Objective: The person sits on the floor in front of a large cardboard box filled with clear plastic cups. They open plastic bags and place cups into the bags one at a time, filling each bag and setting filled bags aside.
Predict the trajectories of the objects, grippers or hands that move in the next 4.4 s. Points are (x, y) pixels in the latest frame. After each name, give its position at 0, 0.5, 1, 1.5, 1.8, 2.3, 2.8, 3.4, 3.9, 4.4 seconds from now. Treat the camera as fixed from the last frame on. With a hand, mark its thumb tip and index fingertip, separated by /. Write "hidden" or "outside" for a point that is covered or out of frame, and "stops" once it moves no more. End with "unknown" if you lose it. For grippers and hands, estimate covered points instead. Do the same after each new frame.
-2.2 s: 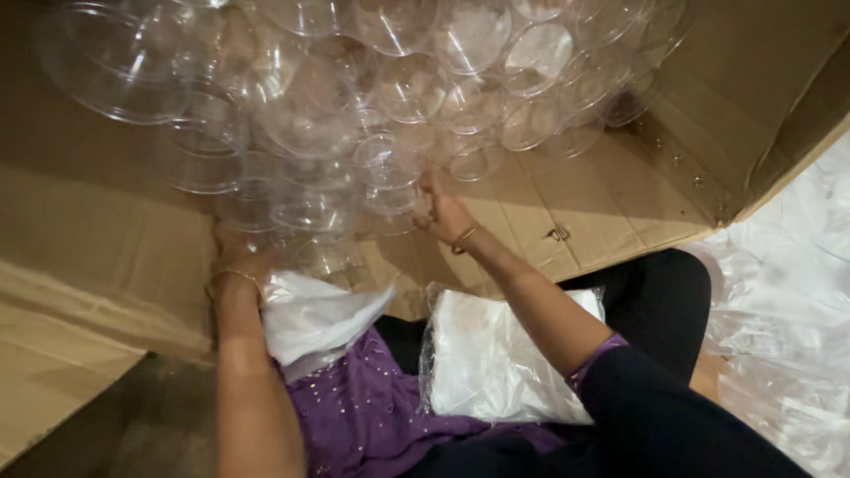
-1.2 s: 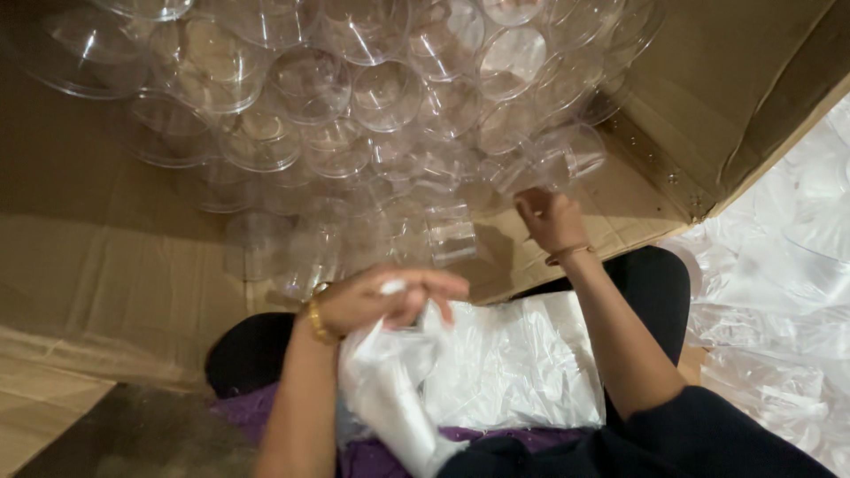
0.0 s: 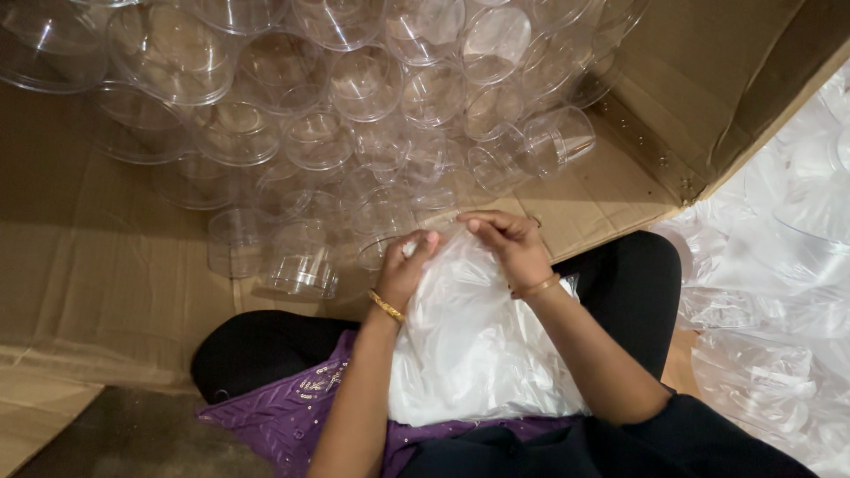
bunch of white plastic bags: (445, 319) (420, 314) (426, 287) (418, 303) (426, 312) (405, 306) (336, 258) (355, 265) (340, 258) (317, 259)
thin translucent plastic bag: (467, 272) (478, 260) (416, 156) (422, 188) (463, 224) (552, 233) hidden hidden hidden hidden
clear plastic cup: (432, 212) (432, 212) (432, 212) (451, 201) (477, 223) (545, 245) hidden hidden hidden hidden
clear plastic cup: hidden hidden hidden hidden hidden hidden (501, 164) (501, 164) (492, 166) (457, 195)
left hand: (429, 237)/(437, 245) (383, 219)/(388, 221) (391, 170)/(385, 163) (407, 203)/(397, 198) (415, 204)/(413, 190) (399, 197)/(392, 195) (280, 190)/(261, 171) (313, 193)/(279, 166) (286, 193)/(263, 172) (270, 194)/(272, 195)
right hand: (478, 226)/(468, 221) (541, 185)/(523, 189) (454, 134)/(453, 119) (485, 177)/(478, 183) (512, 178)/(473, 192) (634, 227)/(606, 237) unknown

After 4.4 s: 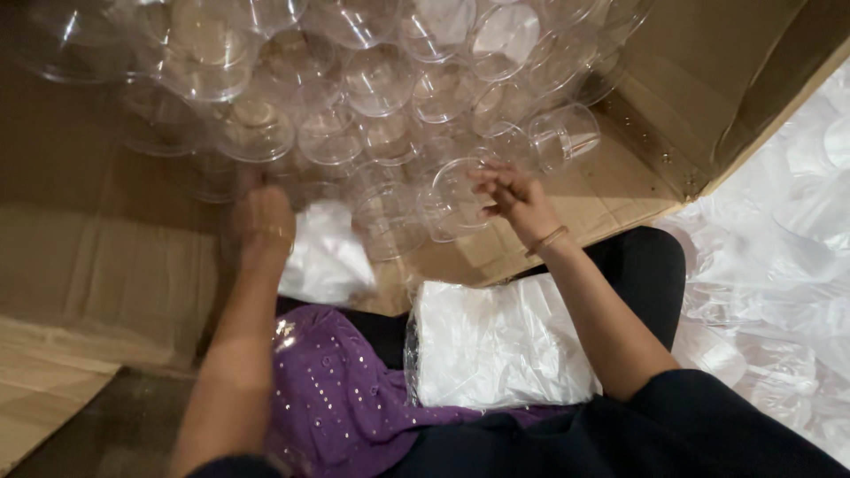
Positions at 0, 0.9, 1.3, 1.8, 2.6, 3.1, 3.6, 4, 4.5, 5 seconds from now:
bunch of white plastic bags: (323, 255) (314, 243) (319, 273) (420, 265) (410, 324) (434, 309) (438, 307) (438, 309) (427, 313) (456, 328)
clear plastic cup: (462, 193) (479, 191) (488, 180) (438, 185) (474, 170) (436, 212) (436, 208) (442, 207) (457, 218) (470, 247)
left hand: (278, 190)/(280, 191) (264, 150)/(254, 153) (303, 205)/(294, 199) (404, 183)/(398, 170) (426, 290)/(438, 226) (411, 217)/(418, 185) (427, 223)/(415, 178) (430, 229)/(418, 178) (446, 256)/(421, 200) (454, 254)/(445, 227)
right hand: (489, 182)/(474, 167) (505, 181)/(494, 173) (520, 173)/(507, 159) (465, 198)/(459, 172) (496, 211)/(495, 136) (461, 249)/(466, 169) (460, 240)/(477, 143) (462, 254)/(467, 162) (487, 255)/(495, 175) (479, 263)/(468, 216)

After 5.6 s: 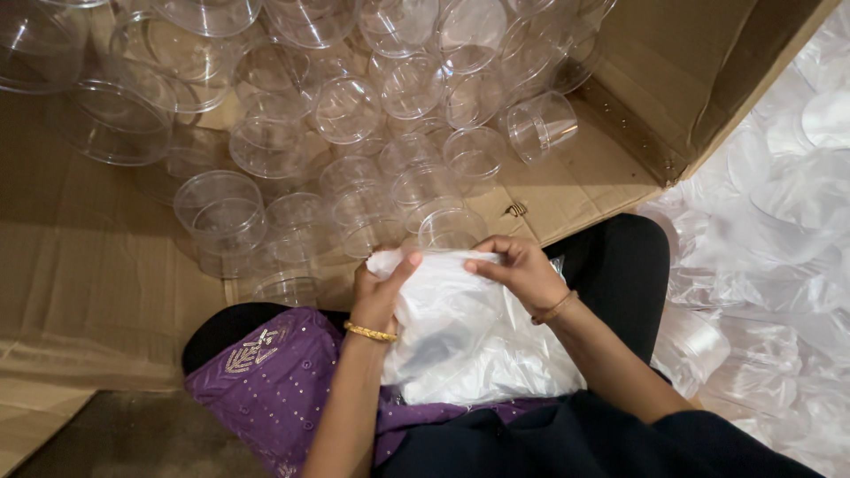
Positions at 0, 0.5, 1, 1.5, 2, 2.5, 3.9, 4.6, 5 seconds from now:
bunch of white plastic bags: (445, 312) (445, 322) (422, 354) (448, 316) (425, 323) (469, 297) (408, 286) (425, 305) (421, 313)
clear plastic cup: (448, 232) (448, 232) (448, 232) (459, 244) (513, 328) hidden hidden hidden hidden
thin translucent plastic bag: hidden (464, 288) (488, 334) (480, 249) (504, 324) hidden hidden hidden hidden
clear plastic cup: (422, 190) (422, 190) (422, 190) (422, 190) (422, 190) (422, 190) (422, 190) (473, 240) (505, 260)
thin translucent plastic bag: hidden hidden hidden hidden hidden hidden (451, 233) (501, 258) (511, 281)
left hand: (419, 260)/(414, 249) (407, 248)/(418, 256) (428, 295)/(418, 298) (419, 245)/(419, 245) (484, 222)/(481, 219) (447, 209)/(479, 226) (410, 207)/(406, 186) (440, 242)/(441, 254) (465, 229)/(457, 236)
right hand: (471, 268)/(468, 264) (490, 246)/(483, 261) (544, 278)/(537, 284) (476, 222)/(475, 215) (542, 275)/(519, 285) (628, 255)/(647, 219) (477, 189)/(478, 184) (503, 240)/(501, 231) (524, 236)/(492, 242)

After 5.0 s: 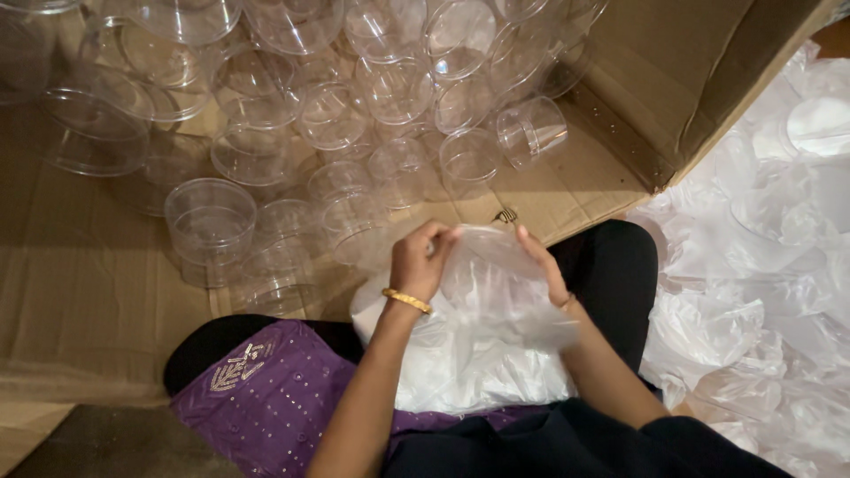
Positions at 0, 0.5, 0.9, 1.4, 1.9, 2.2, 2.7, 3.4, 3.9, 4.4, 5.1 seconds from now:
bunch of white plastic bags: (412, 319) (439, 302) (314, 393) (437, 319) (431, 314) (442, 317) (431, 335) (452, 320) (421, 304) (511, 336) (585, 345)
clear plastic cup: (494, 276) (756, 293) hidden hidden hidden hidden hidden hidden hidden hidden hidden
thin translucent plastic bag: (502, 285) (738, 304) hidden hidden hidden hidden hidden hidden hidden hidden hidden
clear plastic cup: (530, 131) (530, 131) (530, 131) (451, 222) (438, 209) (438, 209) (438, 209) (471, 247) (499, 332) hidden hidden
thin translucent plastic bag: hidden hidden hidden hidden hidden (460, 284) (478, 303) (491, 272) (492, 324) hidden hidden
pile of bagged cups: (760, 266) (760, 266) (760, 266) (760, 266) (760, 266) (760, 266) (760, 266) (760, 266) (760, 266) (760, 266) outside
left hand: (456, 234)/(448, 241) (441, 237)/(448, 232) (387, 400)/(388, 414) (387, 239)/(404, 237) (416, 246)/(421, 233) (437, 252)/(432, 251) (417, 255)/(413, 263) (437, 246)/(436, 249) (519, 225)/(514, 223) (622, 361)/(625, 316) (695, 324)/(694, 264)
right hand: (515, 240)/(483, 246) (774, 251)/(771, 254) (549, 173)/(598, 111) (479, 251)/(473, 208) (461, 268)/(462, 266) (477, 257)/(467, 247) (563, 244)/(550, 251) (502, 228)/(500, 217) (536, 276)/(510, 285) (796, 367)/outside (646, 378)/(749, 360)

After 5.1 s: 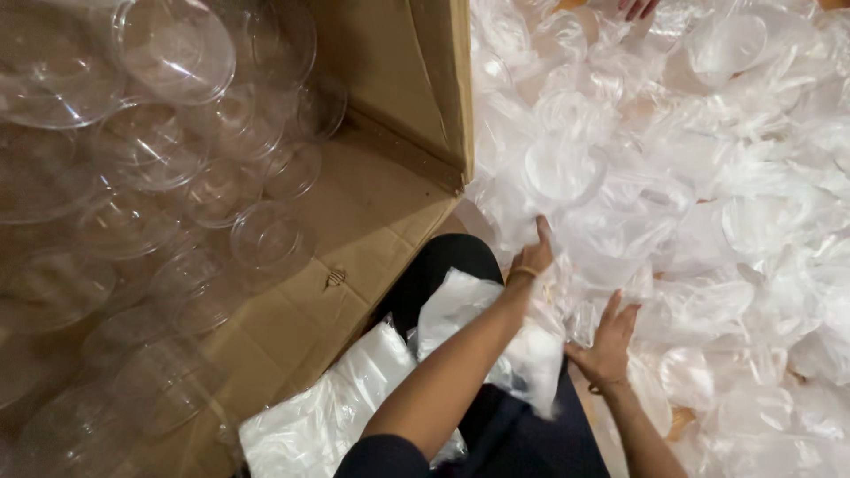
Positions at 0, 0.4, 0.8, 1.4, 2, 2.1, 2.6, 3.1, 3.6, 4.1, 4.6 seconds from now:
bunch of white plastic bags: (491, 332) (500, 323) (449, 362) (320, 411) (346, 396) (342, 399) (340, 389) (341, 363) (352, 368) (333, 372) (320, 368)
thin translucent plastic bag: hidden hidden hidden hidden hidden hidden hidden hidden (380, 327) (342, 330) (363, 297)
pile of bagged cups: (677, 212) (664, 209) (671, 173) (650, 169) (663, 136) (662, 140) (650, 138) (565, 216) stops
left hand: (568, 267)/(546, 213) (571, 271)/(554, 227) (538, 294)/(530, 259) (287, 337)/(277, 327) (292, 339)/(282, 329) (293, 337)/(284, 328) (292, 327)/(285, 320) (254, 290)/(279, 282) (288, 299)/(300, 295) (244, 307)/(260, 313) (289, 264)/(281, 264)
right hand: (552, 336)/(620, 281) (561, 332)/(594, 256) (579, 205)/(615, 209) (493, 238)/(476, 197) (549, 90)/(594, 48) (540, 113)/(584, 64) (531, 134)/(512, 110) (321, 282)/(315, 256) (315, 285)/(311, 290) (342, 244)/(354, 276) (343, 213)/(336, 215)

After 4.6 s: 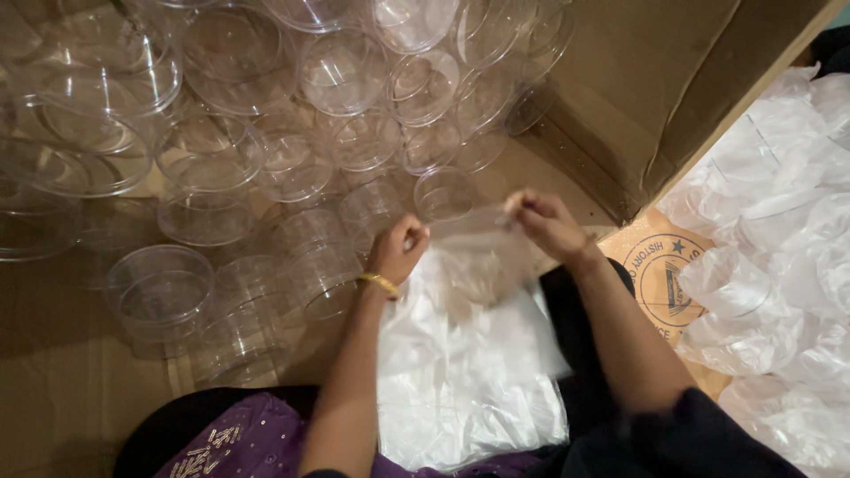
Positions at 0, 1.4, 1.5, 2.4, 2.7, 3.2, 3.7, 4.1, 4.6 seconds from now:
bunch of white plastic bags: (418, 332) (425, 345) (426, 344) (452, 335) (456, 323) (448, 356) (392, 368) (397, 358) (406, 350)
clear plastic cup: (446, 197) (447, 238) (443, 240) hidden hidden hidden hidden hidden hidden
thin translucent plastic bag: (485, 285) (457, 258) (453, 253) hidden hidden hidden hidden hidden hidden
clear plastic cup: (328, 283) (328, 283) (328, 283) (328, 283) (328, 283) (328, 283) (328, 283) (328, 283) (377, 288)
thin translucent plastic bag: hidden hidden hidden hidden hidden (476, 322) (405, 335) (393, 315) (394, 275)
left hand: (428, 231)/(421, 228) (411, 237)/(407, 240) (408, 242)/(407, 245) (443, 244)/(453, 238) (443, 241)/(453, 232) (455, 269)/(452, 277) (336, 326)/(333, 338) (330, 297)/(323, 276) (358, 282)/(359, 268)
right hand: (503, 206)/(496, 205) (464, 215)/(462, 209) (464, 215)/(460, 207) unknown

